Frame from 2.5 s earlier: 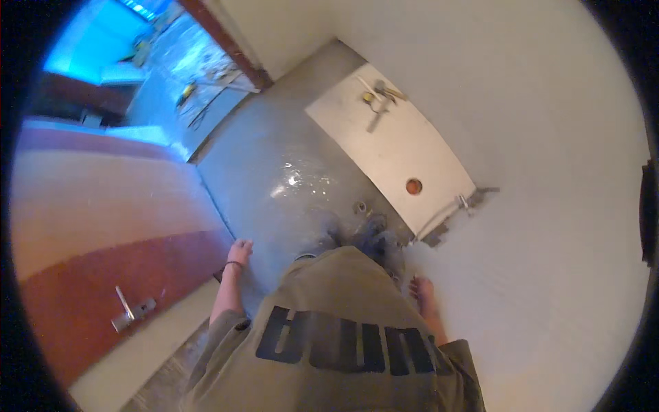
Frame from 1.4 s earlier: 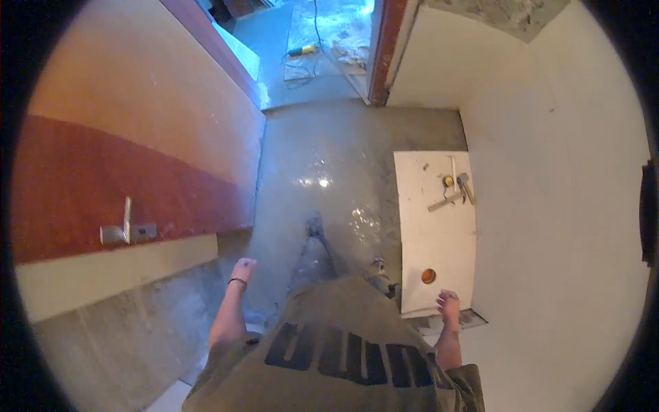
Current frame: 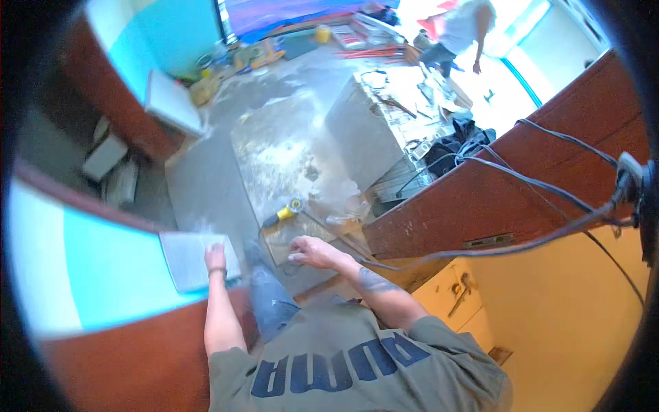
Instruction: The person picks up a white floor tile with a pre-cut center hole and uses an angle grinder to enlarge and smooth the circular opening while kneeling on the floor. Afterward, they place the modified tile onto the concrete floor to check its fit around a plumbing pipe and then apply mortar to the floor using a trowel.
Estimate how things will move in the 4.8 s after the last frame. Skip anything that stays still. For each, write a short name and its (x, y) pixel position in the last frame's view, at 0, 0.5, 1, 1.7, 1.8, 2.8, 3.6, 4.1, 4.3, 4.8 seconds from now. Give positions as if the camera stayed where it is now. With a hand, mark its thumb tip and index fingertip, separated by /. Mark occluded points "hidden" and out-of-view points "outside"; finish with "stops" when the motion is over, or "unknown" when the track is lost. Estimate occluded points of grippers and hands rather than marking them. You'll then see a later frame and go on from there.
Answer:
small pencil: hidden hidden hidden hidden hidden hidden (275, 350) (299, 404) outside outside
left hand: (223, 240)/(218, 240) (168, 208)/(168, 216) (163, 157)/(160, 163) (229, 69)/(225, 73) (237, 66)/(233, 70) (335, 80)/(339, 86) (330, 270)/(341, 279) (411, 306)/(416, 300) (388, 285)/(383, 283) (352, 308)/(348, 297)
right hand: (294, 256)/(295, 249) (326, 216)/(335, 220) (354, 143)/(365, 145) (369, 88)/(370, 89) (370, 89)/(371, 90) (207, 186)/(206, 191) (284, 348)/(288, 347) (304, 406)/(304, 405) outside outside

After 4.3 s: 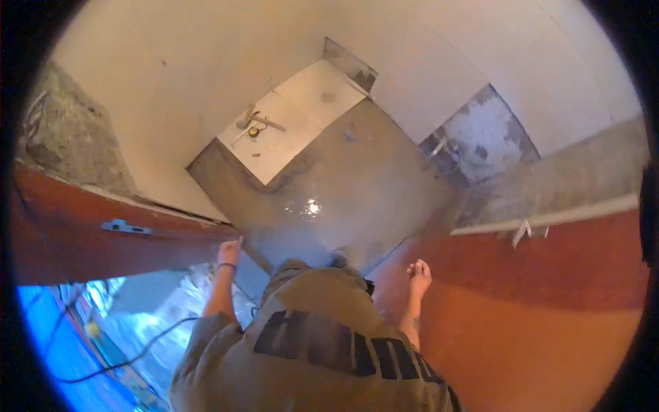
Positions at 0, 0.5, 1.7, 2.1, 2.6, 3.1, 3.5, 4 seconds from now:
small pencil: (415, 268) (440, 134) (341, 103) stops
left hand: (238, 241)/(238, 245) (278, 261)/(269, 266) (332, 121)/(325, 125) (330, 120)/(318, 118) stops
right hand: (419, 263)/(419, 260) (440, 130)/(438, 133) (339, 104)/(339, 104) (334, 103)/(333, 102) (327, 104)/(328, 104) (328, 107)/(329, 107) (336, 105)/(337, 105) (336, 105)/(337, 104)

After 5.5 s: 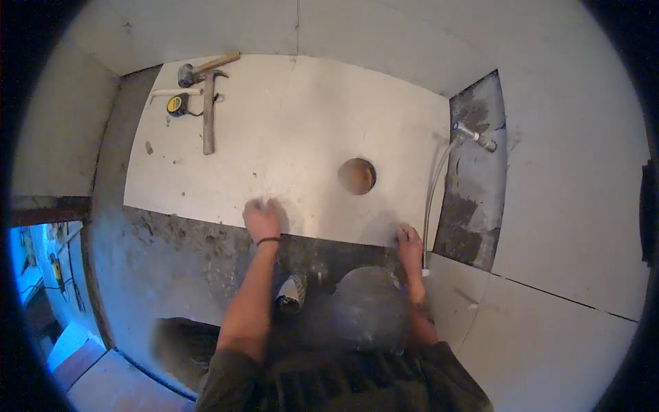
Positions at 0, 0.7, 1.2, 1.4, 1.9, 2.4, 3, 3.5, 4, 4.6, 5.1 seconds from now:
small pencil: (403, 233) (414, 228) hidden hidden hidden hidden hidden (413, 201) (379, 172) (409, 189) hidden
left hand: (279, 202)/(260, 192) (306, 214)/(311, 217) (295, 214)/(301, 216) (287, 217)/(292, 217) (294, 222)/(298, 220) (288, 214)/(294, 217) (286, 218)/(296, 221) (295, 217)/(305, 220) (297, 221)/(305, 225) (277, 215)/(293, 217) (270, 216)/(284, 217)
right hand: (397, 234)/(399, 227) (409, 227)/(419, 226) (406, 230)/(413, 225) (399, 239)/(404, 239) (399, 242)/(399, 238) (391, 238)/(396, 237) (397, 239)/(403, 233) (413, 203)/(422, 198) (374, 177)/(382, 170) (409, 190)/(417, 187) (408, 219)/(415, 220)

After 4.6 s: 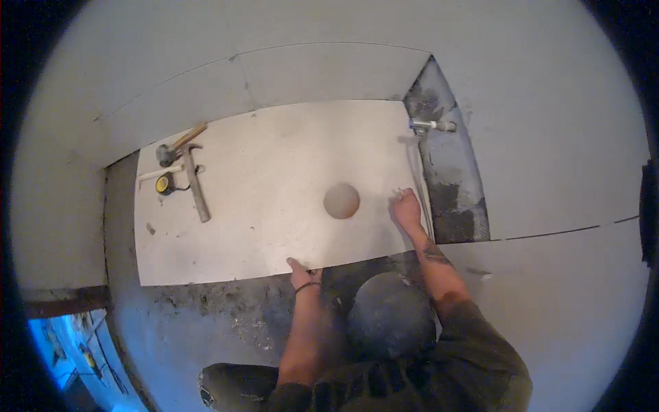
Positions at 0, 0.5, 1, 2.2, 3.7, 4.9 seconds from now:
white floor tile with round hole: (338, 181) (338, 181) (338, 181) (360, 179) (333, 187) hidden
left hand: (287, 257)/(302, 255) (280, 260)/(294, 258) (289, 261)/(295, 259) (265, 236)/(268, 243) (234, 222)/(236, 235) outside
right hand: (398, 197)/(404, 191) (407, 223)/(414, 222) (423, 223)/(425, 225) (430, 247)/(424, 243) (409, 244)/(405, 236) outside/(444, 353)

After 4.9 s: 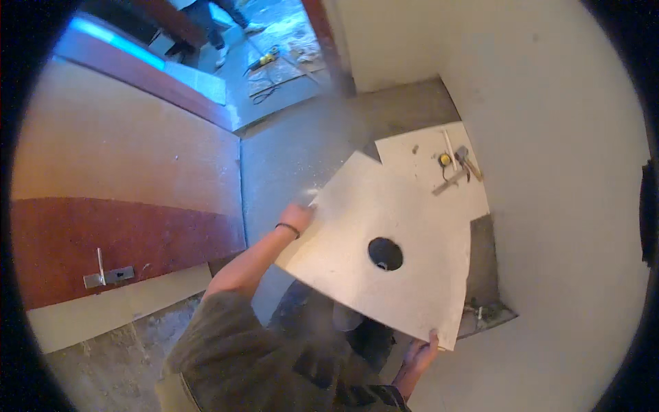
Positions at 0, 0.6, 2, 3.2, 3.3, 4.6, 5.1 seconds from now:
white floor tile with round hole: (383, 242) (286, 170) (219, 32) (288, 24) (288, 26) (295, 34) (295, 34)
small pencil: hidden hidden hidden hidden hidden (282, 33) (283, 12)
left hand: (315, 209)/(304, 215) (213, 167)/(210, 178) (189, 31)/(185, 34) (271, 4)/(268, 7) (270, 6)/(268, 8) (273, 20)/(275, 23) (282, 12)/(282, 12)
right hand: (433, 332)/(433, 324) (348, 213)/(362, 210) (225, 15)/(232, 19) (260, 25)/(264, 29) (259, 28)/(263, 33) (275, 27)/(284, 23) (263, 37)/(271, 37)

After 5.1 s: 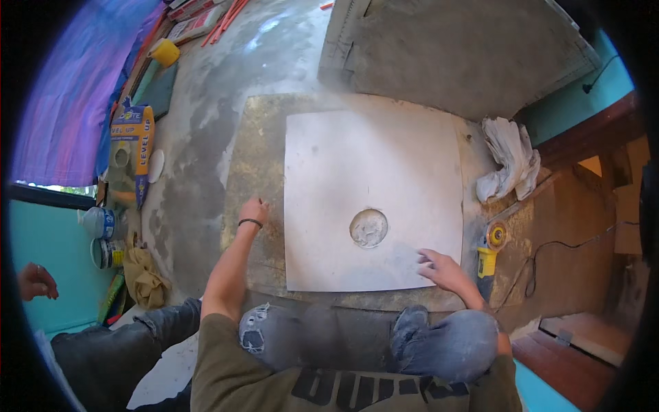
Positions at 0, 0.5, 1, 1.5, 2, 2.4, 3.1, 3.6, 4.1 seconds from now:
yellow angle grinder: (488, 260) (488, 260) (488, 258) (437, 248) (425, 212) (410, 268) (399, 291) (343, 232) (287, 223)
small pencil: (259, 201) (285, 219) hidden hidden hidden hidden hidden hidden hidden
left hand: (268, 203)/(262, 205) (253, 133)/(247, 111) (385, 210)/(386, 200) (442, 257)/(450, 251) (442, 222)/(440, 215) (443, 288)/(441, 281) (432, 307)/(435, 301) (368, 256)/(377, 264) (315, 240)/(328, 256)
right hand: (420, 271)/(420, 252) (511, 264)/(520, 249) (477, 276)/(488, 274) (447, 286)/(458, 254) outside outside outside (554, 0)/outside outside

